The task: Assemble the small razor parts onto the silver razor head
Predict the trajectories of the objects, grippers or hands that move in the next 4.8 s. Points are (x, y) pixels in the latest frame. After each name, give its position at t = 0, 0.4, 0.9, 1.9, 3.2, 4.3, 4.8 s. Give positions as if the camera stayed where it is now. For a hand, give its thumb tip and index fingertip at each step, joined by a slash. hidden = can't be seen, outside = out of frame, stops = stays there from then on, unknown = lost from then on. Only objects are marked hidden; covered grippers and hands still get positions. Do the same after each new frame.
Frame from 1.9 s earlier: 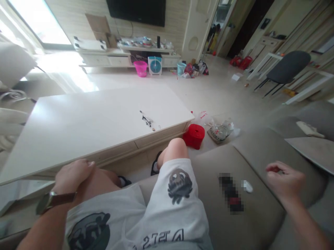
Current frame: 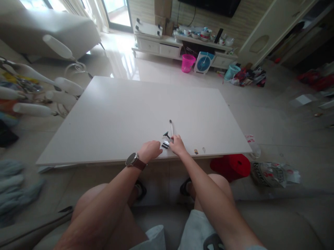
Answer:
silver and black razor with green strip: hidden (180, 135) (180, 133) (179, 133) (174, 127) (173, 131) (173, 132)

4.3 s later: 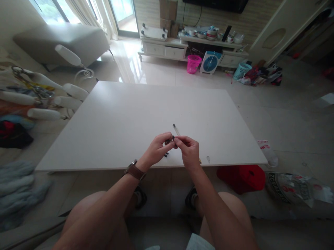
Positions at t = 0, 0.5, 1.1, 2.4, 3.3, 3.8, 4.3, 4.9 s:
silver and black razor with green strip: (169, 141) (169, 142) (168, 142) (166, 141) (169, 141) (166, 154) (167, 155) (153, 140)
left hand: (176, 141)/(171, 148) (175, 142)/(170, 149) (173, 145)/(169, 148) (173, 143)/(166, 150) (171, 138)/(170, 148) (172, 143)/(166, 151) (172, 144)/(165, 153) (155, 128)/(147, 140)
right hand: (174, 139)/(174, 138) (177, 139)/(173, 139) (172, 142)/(173, 139) (171, 143)/(174, 141) (176, 141)/(174, 139) (171, 144)/(172, 140) (172, 145)/(171, 143) (177, 146)/(180, 139)

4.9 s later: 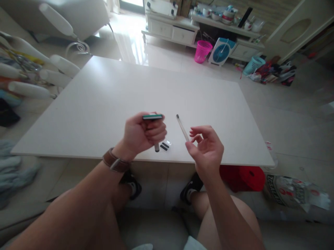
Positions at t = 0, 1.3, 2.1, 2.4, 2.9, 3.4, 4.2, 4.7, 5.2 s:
silver and black razor with green strip: (155, 130) (146, 126) (146, 128) (160, 126) (171, 130) (176, 123) (179, 122) (179, 121) (179, 128)
left hand: (159, 114)/(148, 129) (142, 98)/(134, 122) (148, 114)/(139, 128) (159, 122)/(160, 128) (171, 132)/(167, 139) (175, 128)/(171, 130) (177, 128)/(174, 131) (175, 126)/(172, 130) (181, 131)/(179, 131)
right hand: (185, 141)/(190, 132) (169, 146)/(167, 148) (169, 147)/(167, 148) (166, 140)/(168, 142) (174, 130)/(175, 128) (172, 132)/(177, 127) (175, 129)/(177, 126) (178, 127)/(182, 125) (184, 126)/(186, 124)

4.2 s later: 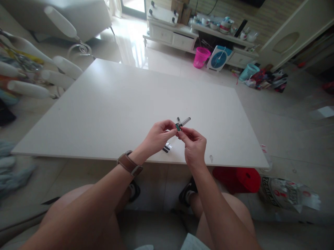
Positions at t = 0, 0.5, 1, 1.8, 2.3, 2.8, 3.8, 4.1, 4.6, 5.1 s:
silver and black razor with green strip: (182, 124) (182, 124) (181, 130) (176, 132) (177, 132) (172, 131) stops
left hand: (180, 130)/(177, 133) (178, 129)/(175, 132) (183, 133)/(181, 133) (182, 132)/(178, 139) (182, 132)/(180, 139) (180, 136)/(178, 142) (181, 136)/(179, 142) (182, 138)/(179, 145) (182, 137)/(179, 144) (180, 139)/(181, 141)
right hand: (178, 131)/(180, 128) (181, 129)/(184, 127) (187, 128)/(189, 127) (182, 132)/(184, 130) (183, 132)/(185, 130) (180, 138)/(184, 133) (182, 138)/(183, 133) (181, 139)/(183, 135) (182, 138)/(183, 134) (179, 141)/(182, 133)

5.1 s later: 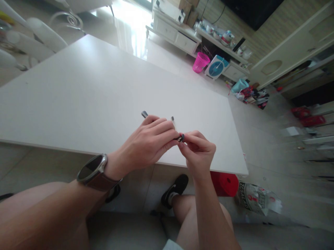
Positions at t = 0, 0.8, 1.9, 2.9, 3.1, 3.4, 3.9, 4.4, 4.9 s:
silver and black razor with green strip: (167, 130) (170, 135) (177, 139) (191, 127) (194, 127) (190, 129) (177, 132) (176, 132) (176, 138)
left hand: (177, 141)/(176, 142) (179, 141)/(176, 147) (177, 140)/(174, 148) (183, 133)/(187, 129) (183, 131)/(186, 129) (181, 129)/(185, 126) (180, 129)/(178, 127) (175, 132)/(174, 127) (177, 138)/(174, 137)
right hand: (174, 142)/(180, 134) (179, 143)/(182, 138) (181, 141)/(183, 137) (180, 136)/(183, 135) (179, 137)/(181, 135) (185, 138)/(189, 131) (173, 138)/(171, 134) (172, 137)/(171, 134) (178, 139)/(175, 137)

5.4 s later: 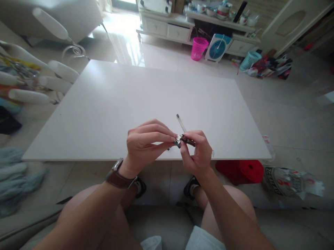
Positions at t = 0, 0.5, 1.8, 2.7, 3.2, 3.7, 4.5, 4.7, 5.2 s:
silver and black razor with green strip: (185, 140) (182, 147) (185, 136) (189, 142) (189, 143) (187, 139) (188, 141) (188, 141) (191, 147)
left hand: (181, 144)/(178, 144) (180, 145)/(183, 147) (178, 133)/(180, 135) (186, 141)/(182, 151) (186, 142)/(180, 152) (183, 141)/(184, 150) (183, 138)/(186, 149) (183, 139)/(186, 149) (187, 143)/(186, 152)
right hand: (183, 143)/(182, 136) (184, 150)/(179, 144) (183, 138)/(180, 130) (184, 149)/(179, 146) (184, 147)/(178, 149) (189, 145)/(181, 144) (193, 148)/(185, 143) (193, 148)/(185, 143) (189, 151)/(181, 143)

